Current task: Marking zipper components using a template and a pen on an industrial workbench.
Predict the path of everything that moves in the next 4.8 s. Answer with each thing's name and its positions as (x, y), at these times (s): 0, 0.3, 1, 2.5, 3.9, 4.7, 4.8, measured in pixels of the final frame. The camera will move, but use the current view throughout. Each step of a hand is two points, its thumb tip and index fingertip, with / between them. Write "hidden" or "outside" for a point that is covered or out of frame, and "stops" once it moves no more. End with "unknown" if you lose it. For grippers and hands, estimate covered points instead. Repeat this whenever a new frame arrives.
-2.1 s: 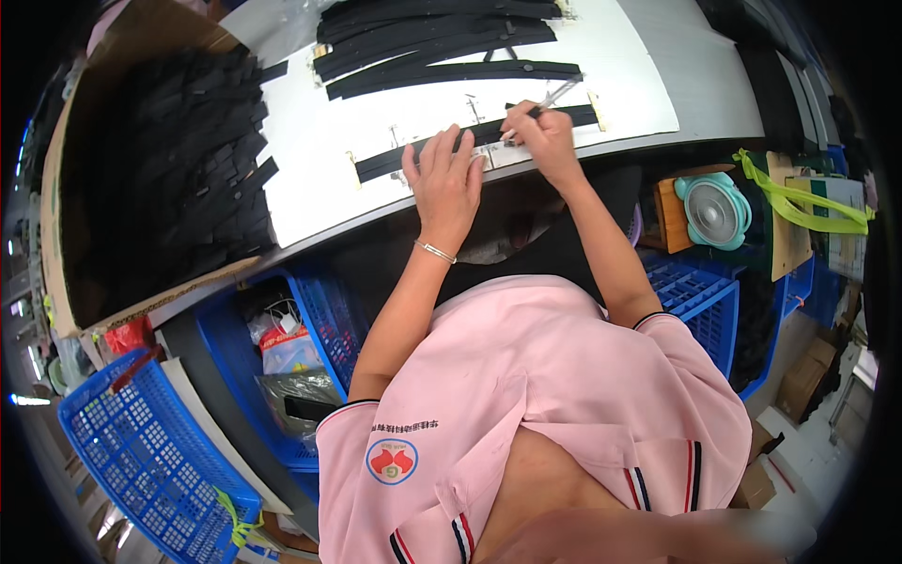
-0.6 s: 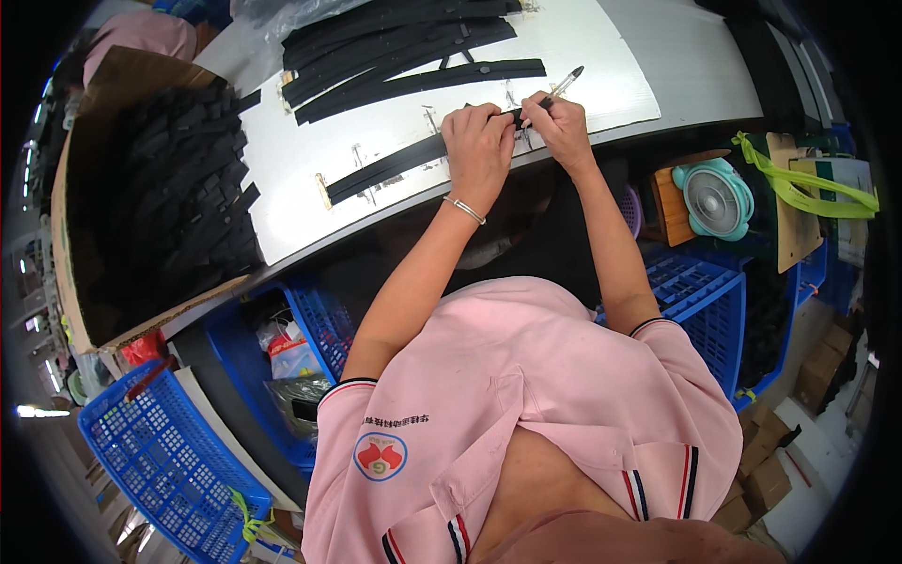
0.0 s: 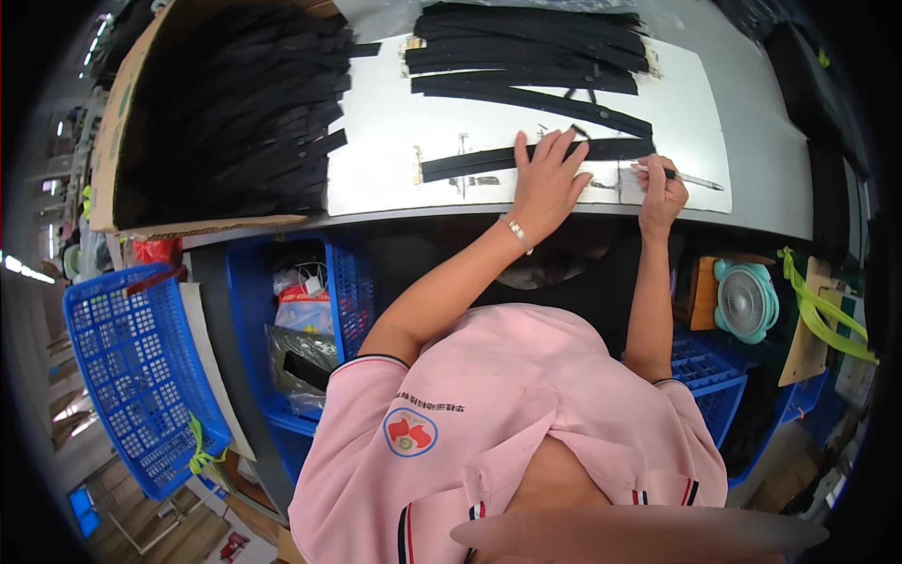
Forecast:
clear pen with black grip: (679, 176) (672, 170) (668, 167) (592, 215) (629, 208) (512, 140) (513, 140)
black zipper: (536, 154) (535, 119) stops
black zipper: hidden hidden (262, 172) (495, 181) (527, 160) hidden hidden
left hand: (584, 174)/(583, 146) (563, 135)/(561, 111) (334, 144)/(334, 143) (547, 176)/(553, 153) (468, 195)/(451, 163) unknown
right hand: (652, 158)/(639, 161) (647, 153)/(636, 155) (642, 151)/(632, 152) (581, 204)/(597, 180) (618, 175)/(627, 150) (478, 146)/(482, 152) (478, 146)/(483, 152)

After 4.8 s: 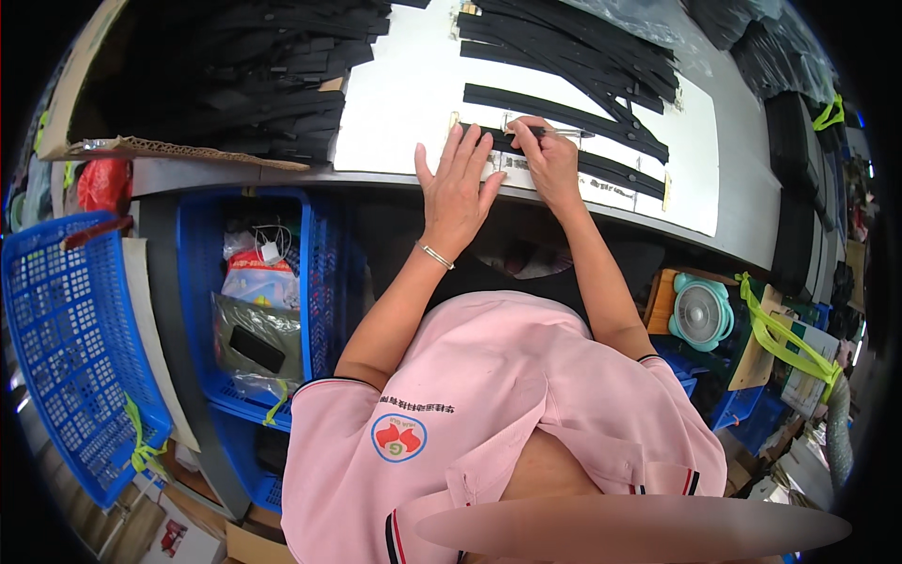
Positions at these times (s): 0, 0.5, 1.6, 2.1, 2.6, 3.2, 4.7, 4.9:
clear pen with black grip: (550, 131) (543, 132) (616, 159) (612, 161) (605, 159) (671, 179) (653, 177) (665, 186)
black zipper: hidden hidden (566, 156) (567, 157) (568, 155) (566, 155) (557, 156) (564, 130)
right hand: (515, 128)/(513, 135) (510, 135)/(505, 143) (584, 146)/(584, 154) (583, 148)/(582, 151) (578, 153)/(577, 160) (647, 163)/(639, 165) (634, 170)/(628, 176) (641, 173)/(633, 180)

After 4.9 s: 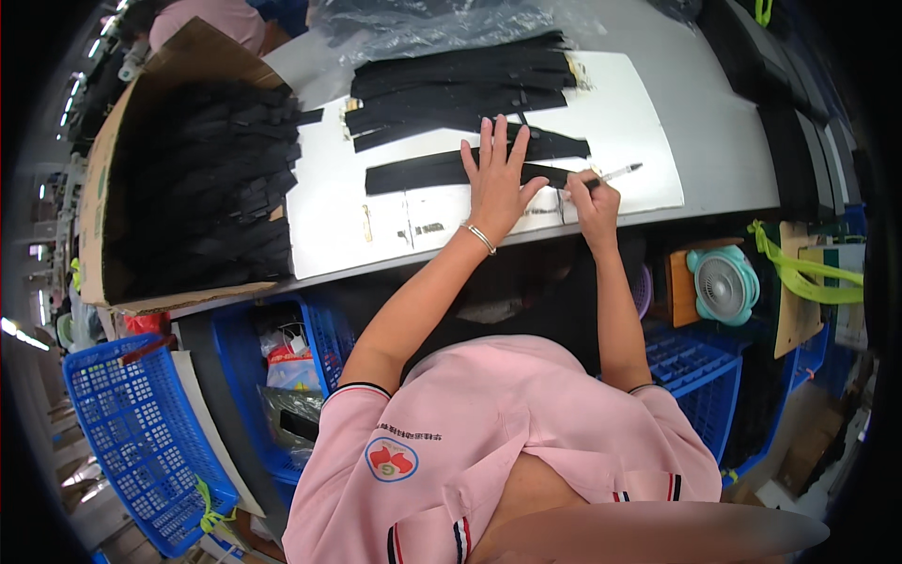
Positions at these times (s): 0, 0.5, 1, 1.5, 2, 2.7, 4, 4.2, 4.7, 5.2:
small stack of black zippers: (459, 90) (451, 63) (438, 42) (435, 49) stops
large bunch of black zippers: (209, 186) (209, 186) (209, 186) (209, 186) (209, 186) (225, 178) (214, 183) (222, 190) (227, 201) (229, 188)
left hand: (544, 183)/(524, 128) (505, 61)/(478, 26) (481, 27)/outside (420, 88)/(410, 68) (212, 97)/(195, 101) (187, 90)/(177, 96) (192, 161)/(188, 160) (200, 177)/(194, 173) (235, 207)/(229, 203) (242, 184)/(227, 179)

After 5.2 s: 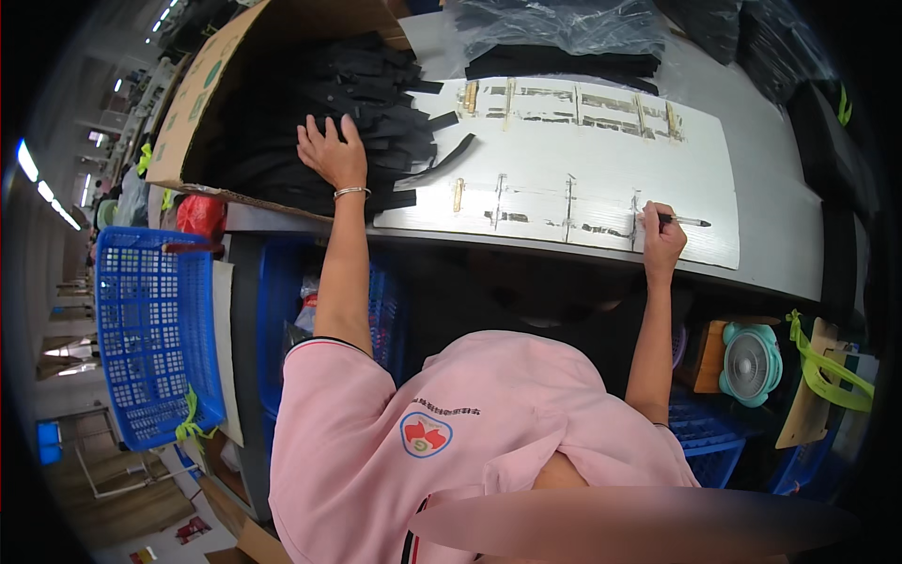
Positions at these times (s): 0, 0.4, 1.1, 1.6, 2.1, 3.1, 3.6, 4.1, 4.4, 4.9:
clear pen with black grip: (674, 219) (677, 218) (676, 221) (515, 178) (634, 218) (683, 236) (648, 287) (664, 279) (613, 217) (545, 191)
black zipper: (378, 188) (378, 188) (378, 188) (404, 192) (512, 206) (562, 210) (577, 206) (555, 201) (542, 200) (528, 201)
left hand: (344, 126)/(331, 116) (383, 100)/(370, 97) (397, 113)/(378, 99) (439, 188)/(436, 168) (374, 126)/(349, 117) (510, 237)/(497, 198) unknown
right hand: (649, 205)/(646, 209) (650, 205)/(648, 209) (646, 197)/(643, 191) (501, 169)/(495, 158) (611, 212)/(609, 202) (665, 229)/(674, 213) (652, 250)/(662, 236) (657, 246)/(667, 226) (572, 200)/(566, 194) (513, 190)/(517, 191)

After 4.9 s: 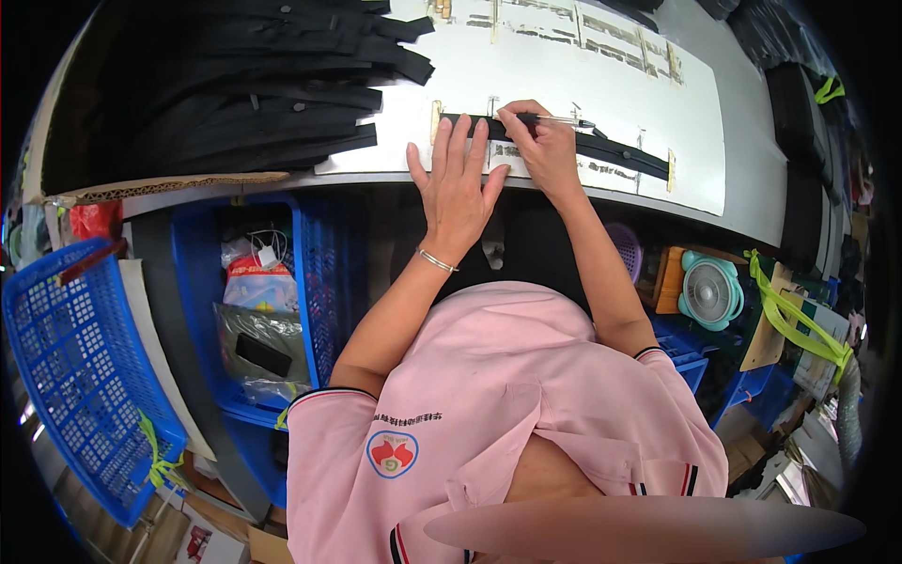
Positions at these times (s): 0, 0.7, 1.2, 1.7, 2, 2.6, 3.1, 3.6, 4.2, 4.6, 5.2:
clear pen with black grip: (544, 120) (543, 121) (576, 130) (618, 136) (617, 135) (606, 137) (686, 158) (666, 150) (664, 154) (687, 167) (689, 167)
black zipper: (561, 141) (562, 138) (559, 139) (559, 139) (558, 139) (562, 139) (553, 137) (549, 138) (548, 137) (551, 137) (564, 84)
left hand: (501, 169)/(482, 127) (501, 169)/(482, 126) (496, 170)/(478, 126) (495, 168)/(476, 124) (532, 166)/(524, 123) (558, 148)/(560, 140) (553, 149)/(555, 141) (623, 159)/(625, 153) (623, 159)/(625, 154) (613, 176)/(622, 153) (530, 108)/(535, 87)
right hand: (504, 116)/(506, 116) (501, 125)/(502, 132) (531, 130)/(529, 133) (585, 127)/(584, 136) (581, 126)/(580, 134) (578, 134)/(576, 141) (656, 142)/(646, 145) (642, 139)/(635, 143) (641, 147)/(636, 154) (657, 153)/(648, 157) (661, 149)/(652, 148)

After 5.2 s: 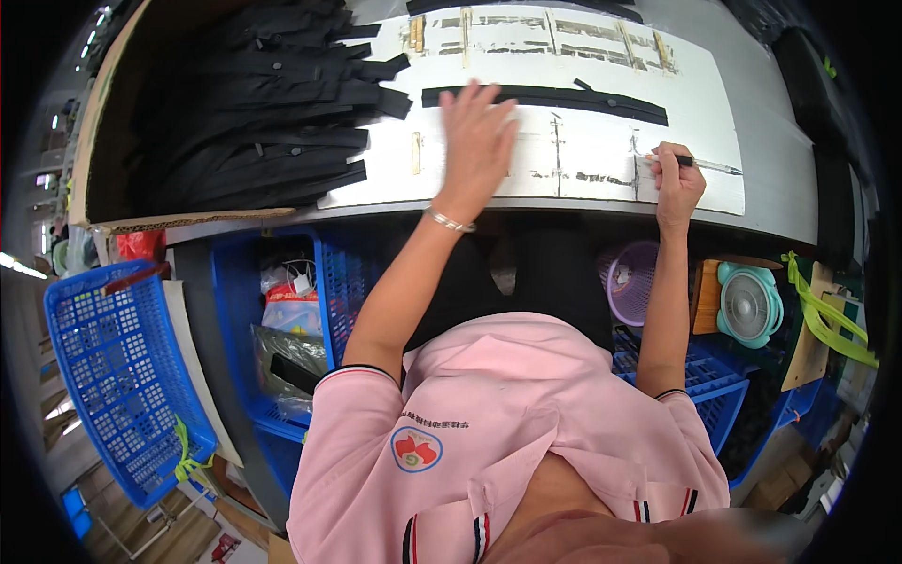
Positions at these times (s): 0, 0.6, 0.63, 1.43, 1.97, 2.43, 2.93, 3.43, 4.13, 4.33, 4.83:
clear pen with black grip: (696, 162) (695, 161) (696, 164) (660, 229) (660, 210) (530, 124) (521, 127) (518, 127) (612, 132) (605, 126) (602, 130)
black zipper: hidden (321, 146) (342, 138) (545, 148) stops
left hand: (512, 126)/(515, 104) (393, 132)/(400, 125) (417, 132)/(424, 124) (527, 171)/(532, 147) (486, 190)/(459, 151) (492, 190)/(465, 152) (493, 188)/(465, 150) (492, 188)/(465, 151) (490, 190)/(463, 151) (489, 190)/(462, 151) (552, 160)/(552, 148)
right hand: (663, 148)/(654, 149) (659, 142)/(653, 141) (660, 141)/(655, 136) (649, 193)/(661, 170) (648, 169)/(653, 148) (485, 130)/(488, 136) (481, 132)/(487, 140) (481, 143)/(488, 152) (571, 125)/(572, 131) stops

